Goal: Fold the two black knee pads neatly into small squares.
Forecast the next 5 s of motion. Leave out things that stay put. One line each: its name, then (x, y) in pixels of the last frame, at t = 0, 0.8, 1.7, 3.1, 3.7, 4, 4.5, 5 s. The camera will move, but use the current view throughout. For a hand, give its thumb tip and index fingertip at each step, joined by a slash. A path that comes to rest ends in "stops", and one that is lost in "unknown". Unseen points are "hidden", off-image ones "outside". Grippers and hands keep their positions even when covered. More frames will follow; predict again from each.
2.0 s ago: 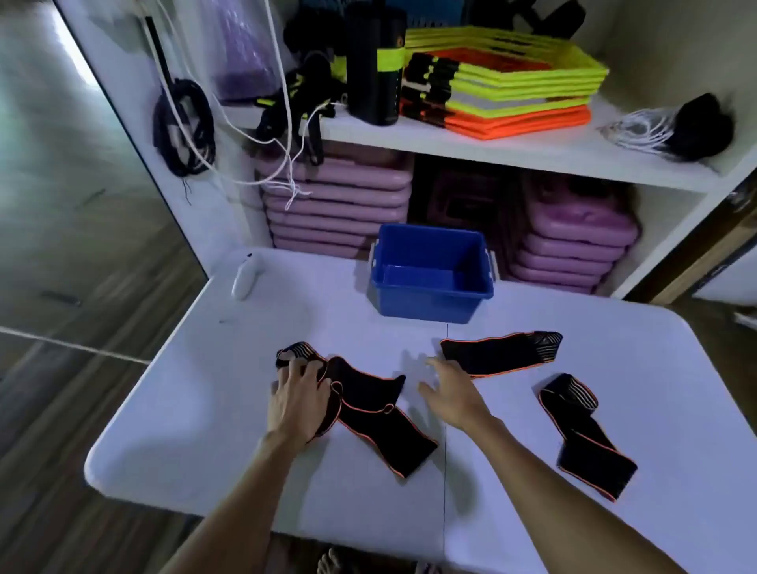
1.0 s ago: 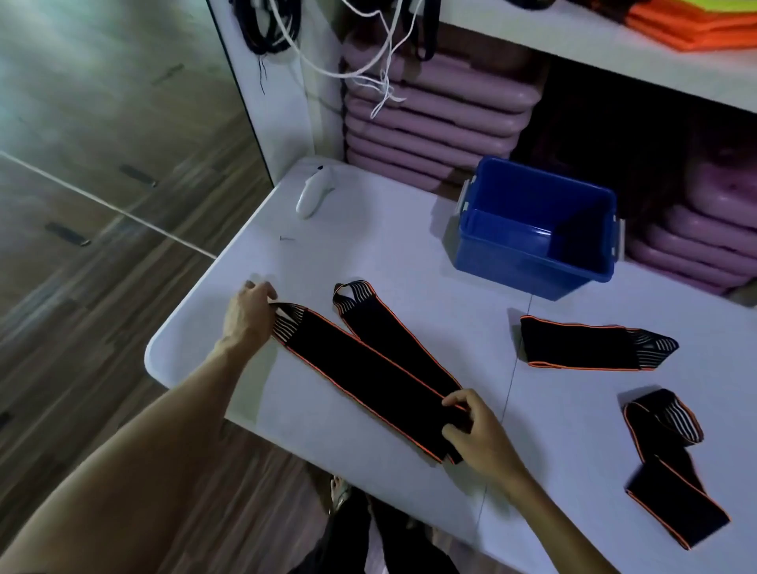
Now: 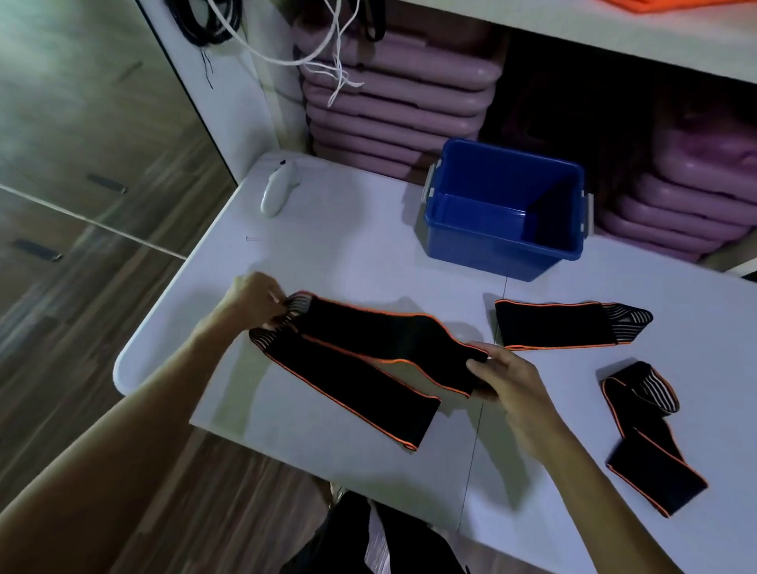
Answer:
black knee pad with orange trim: (345, 382) (338, 382) (339, 375) (343, 357) stops
black knee pad with orange trim: (384, 336) (341, 375) (343, 370) (344, 355) stops
left hand: (280, 309)/(283, 307) (259, 321)/(256, 302) (284, 324)/(257, 307) (338, 356)/(324, 316) (348, 417)/(360, 384) (363, 429)/(360, 401) (382, 454)/(364, 428) (367, 441)/(360, 422)
right hand: (470, 364)/(466, 347) (413, 412)/(410, 394) (398, 460)/(413, 419) (388, 453)/(400, 410) (413, 443)/(394, 411) (416, 437)/(390, 418) (406, 439)/(392, 426) (396, 438)/(384, 416)

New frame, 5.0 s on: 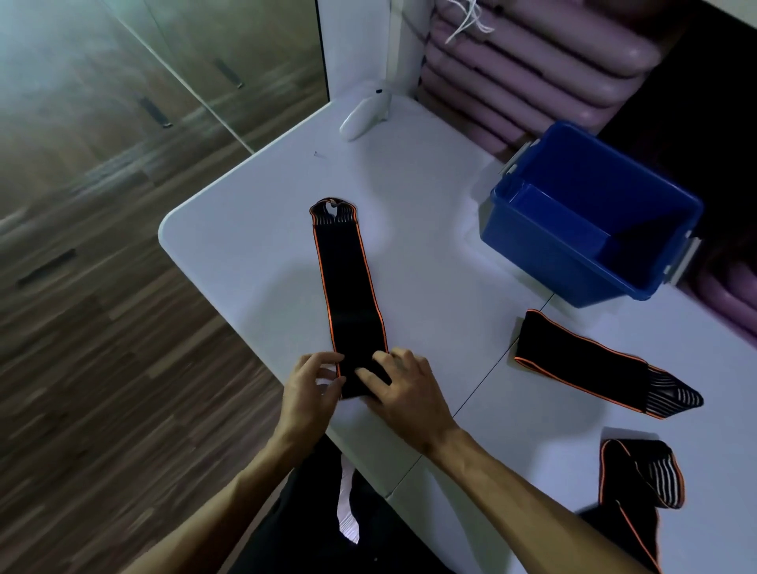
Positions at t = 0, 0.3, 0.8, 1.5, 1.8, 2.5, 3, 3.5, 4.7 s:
black knee pad with orange trim: (349, 298) (348, 296) (348, 294) (347, 292) (347, 297) (345, 298) (344, 295) (348, 297) (341, 276)
black knee pad with orange trim: (350, 296) (349, 294) (349, 291) (348, 291) (348, 295) (346, 295) (344, 293) (349, 294) (341, 274)
left hand: (340, 378)/(342, 358) (350, 384)/(348, 369) (347, 385)/(349, 367) (354, 374)/(352, 365) (352, 383)/(353, 369) (340, 348)/(334, 342) (340, 344)/(329, 337) (344, 275)/(345, 245) (333, 319)/(334, 305)
right hand: (368, 389)/(366, 365) (378, 384)/(367, 359) (382, 382)/(373, 361) (377, 372)/(368, 352) (375, 372)/(364, 360) (365, 343)/(358, 333) (361, 356)/(367, 339) (378, 359)/(361, 340) (362, 317)/(363, 308)

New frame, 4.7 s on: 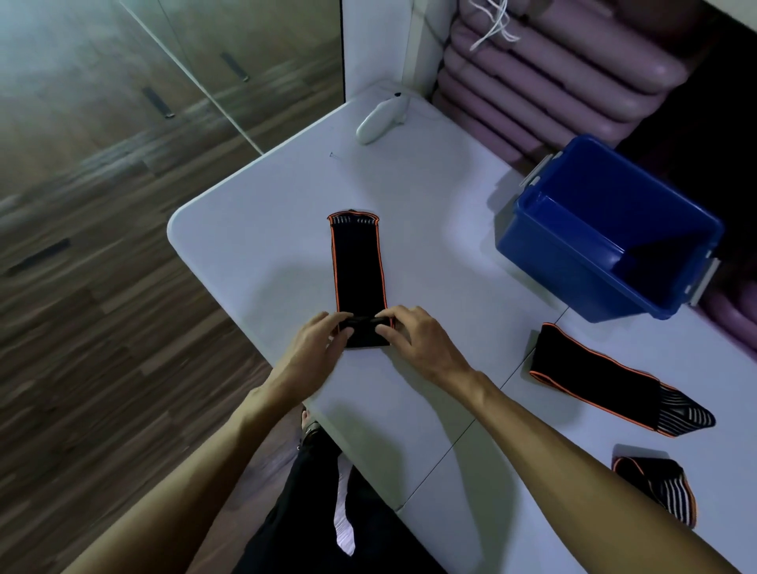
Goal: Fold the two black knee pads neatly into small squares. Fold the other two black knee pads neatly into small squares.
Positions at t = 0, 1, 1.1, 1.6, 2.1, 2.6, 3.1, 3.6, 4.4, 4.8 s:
black knee pad with orange trim: (358, 282) (366, 283) (363, 285) (358, 291) (358, 291) (359, 303) (368, 302) (482, 289) (501, 277) (501, 277)
black knee pad with orange trim: (358, 281) (366, 282) (363, 284) (358, 290) (358, 290) (359, 303) (368, 302) (482, 289) (501, 277) (501, 277)
black knee pad with orange trim: (615, 382) (615, 382) (615, 382) (615, 382) (615, 382) (615, 382) (615, 382) (615, 382) (615, 382) (628, 405)
left hand: (349, 326)/(350, 312) (352, 323)/(352, 303) (352, 317)/(351, 301) (354, 316)/(346, 304) (353, 341)/(347, 307) (350, 302)/(330, 291) (353, 305)/(353, 284) (466, 280)/(477, 257) (496, 273)/(498, 240) (563, 398)/(584, 378)
right hand: (379, 325)/(379, 316) (384, 324)/(386, 301) (385, 317)/(385, 294) (378, 318)/(376, 301) (382, 333)/(381, 299) (378, 297)/(381, 283) (385, 305)/(392, 281) (498, 298)/(515, 278) (541, 300)/(575, 289) (641, 397)/(650, 388)

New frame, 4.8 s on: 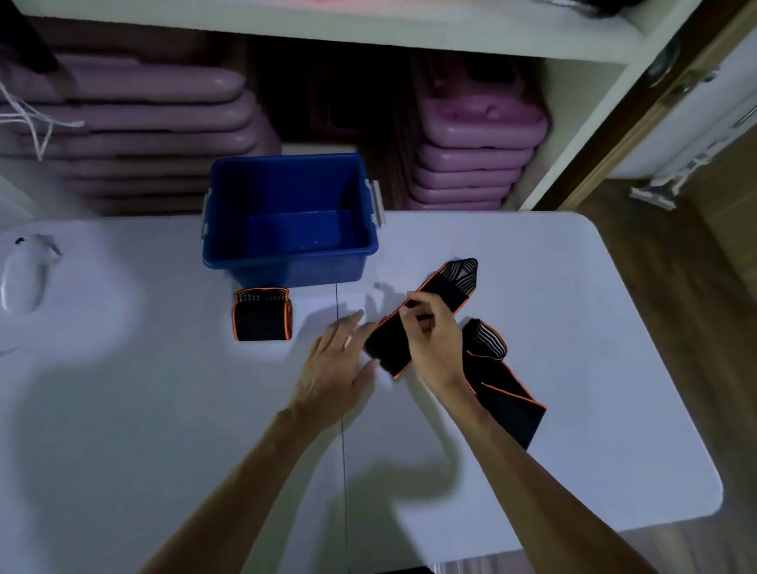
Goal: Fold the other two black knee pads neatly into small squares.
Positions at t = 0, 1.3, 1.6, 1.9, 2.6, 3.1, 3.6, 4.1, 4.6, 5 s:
black knee pad with orange trim: (416, 317) (374, 410) (358, 393) (359, 396) (334, 415) (339, 439) stops
black knee pad with orange trim: (499, 385) (499, 385) (499, 385) (499, 385) (499, 385) (506, 391) (498, 386) (359, 382) (312, 401) (318, 397)
left hand: (370, 363)/(372, 334) (305, 430)/(313, 399) (286, 425)/(280, 377) (253, 375)/(259, 366) (281, 432)/(277, 404) (481, 378)/(489, 344) (455, 341)/(447, 336) (217, 361)/(235, 366) (217, 399)/(209, 394) (229, 394)/(229, 383)
right hand: (406, 315)/(407, 302) (444, 444)/(436, 379) (439, 404)/(420, 373) (426, 390)/(410, 381) (418, 430)/(407, 399) (492, 453)/(499, 400) (502, 422)/(516, 366) (447, 350)/(463, 289) (393, 403)/(393, 386) (401, 369)/(402, 377)

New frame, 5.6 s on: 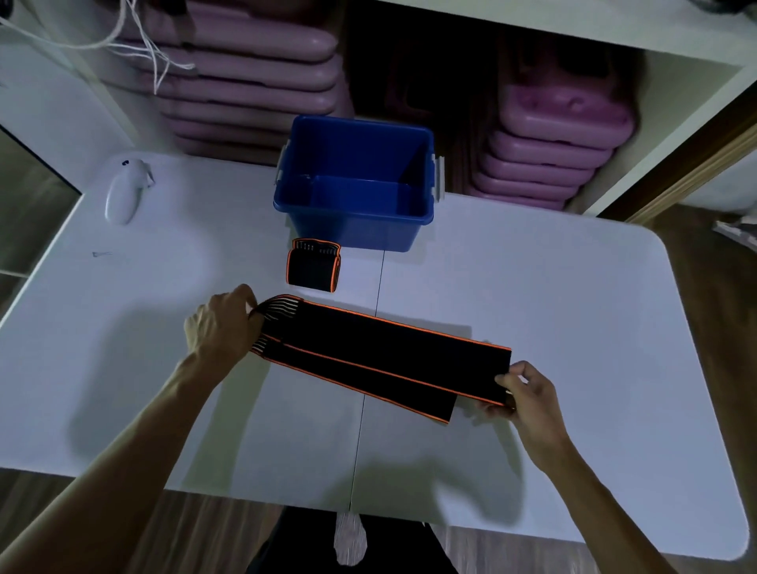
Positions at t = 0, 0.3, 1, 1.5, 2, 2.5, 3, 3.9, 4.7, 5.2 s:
black knee pad with orange trim: (352, 378) (352, 378) (352, 378) (327, 360) (320, 353) (310, 349) (242, 349) (261, 360) (246, 347) (248, 345)
black knee pad with orange trim: (382, 347) (363, 363) (330, 357) (330, 357) (323, 350) (314, 347) (250, 345) (262, 355) (249, 343) (251, 341)
left hand: (260, 311)/(253, 303) (245, 321)/(233, 303) (215, 317)/(214, 312) (252, 372)/(286, 322) (242, 352)/(273, 315) (229, 344)/(259, 301) (264, 390)/(272, 358) (313, 435)/(307, 421) (286, 396)/(276, 395) (299, 417)/(283, 393)
right hand: (496, 379)/(502, 384) (467, 388)/(483, 396) (434, 380)/(440, 397) (394, 414)/(400, 350) (401, 409)/(398, 358) (383, 420)/(388, 366) (303, 449)/(324, 380) (343, 415)/(323, 395) (302, 378)/(307, 371) (324, 392)/(306, 366)

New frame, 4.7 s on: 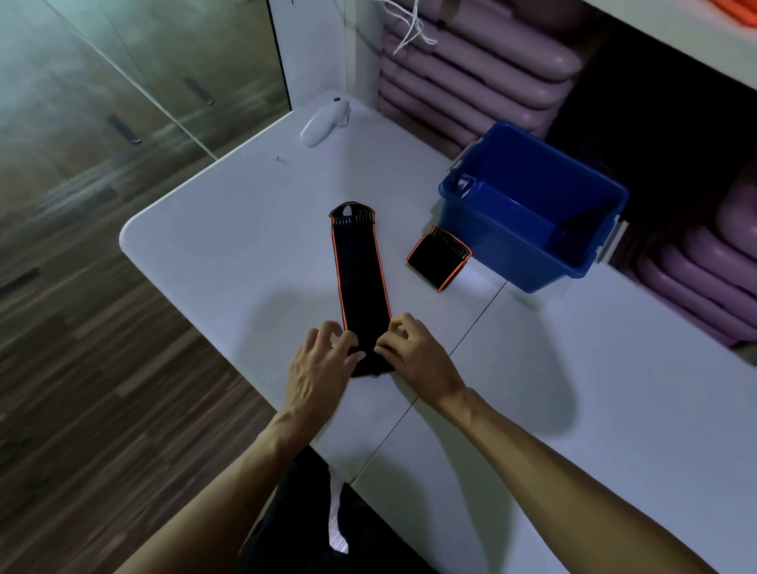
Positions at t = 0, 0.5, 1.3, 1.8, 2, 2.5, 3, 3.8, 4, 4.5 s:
black knee pad with orange trim: (361, 291) (362, 291) (355, 285) (354, 285) (351, 295) stops
black knee pad with orange trim: (361, 290) (362, 290) (356, 284) (355, 284) (351, 294) (341, 297) stops
left hand: (357, 352)/(349, 347) (356, 377)/(354, 349) (352, 327)/(341, 319) (350, 352)/(344, 331) (351, 342)/(342, 338) (340, 319)/(329, 317) (344, 348)/(336, 320) (325, 311)/(330, 298) (336, 342)/(330, 300) (335, 305)/(331, 294)
right hand: (378, 346)/(383, 344) (387, 370)/(384, 339) (376, 323)/(379, 315) (377, 347)/(377, 320) (375, 336)/(373, 321) (365, 317)/(365, 310) (367, 349)/(363, 310) (353, 303)/(360, 291) (361, 337)/(368, 297) (356, 306)/(373, 282)

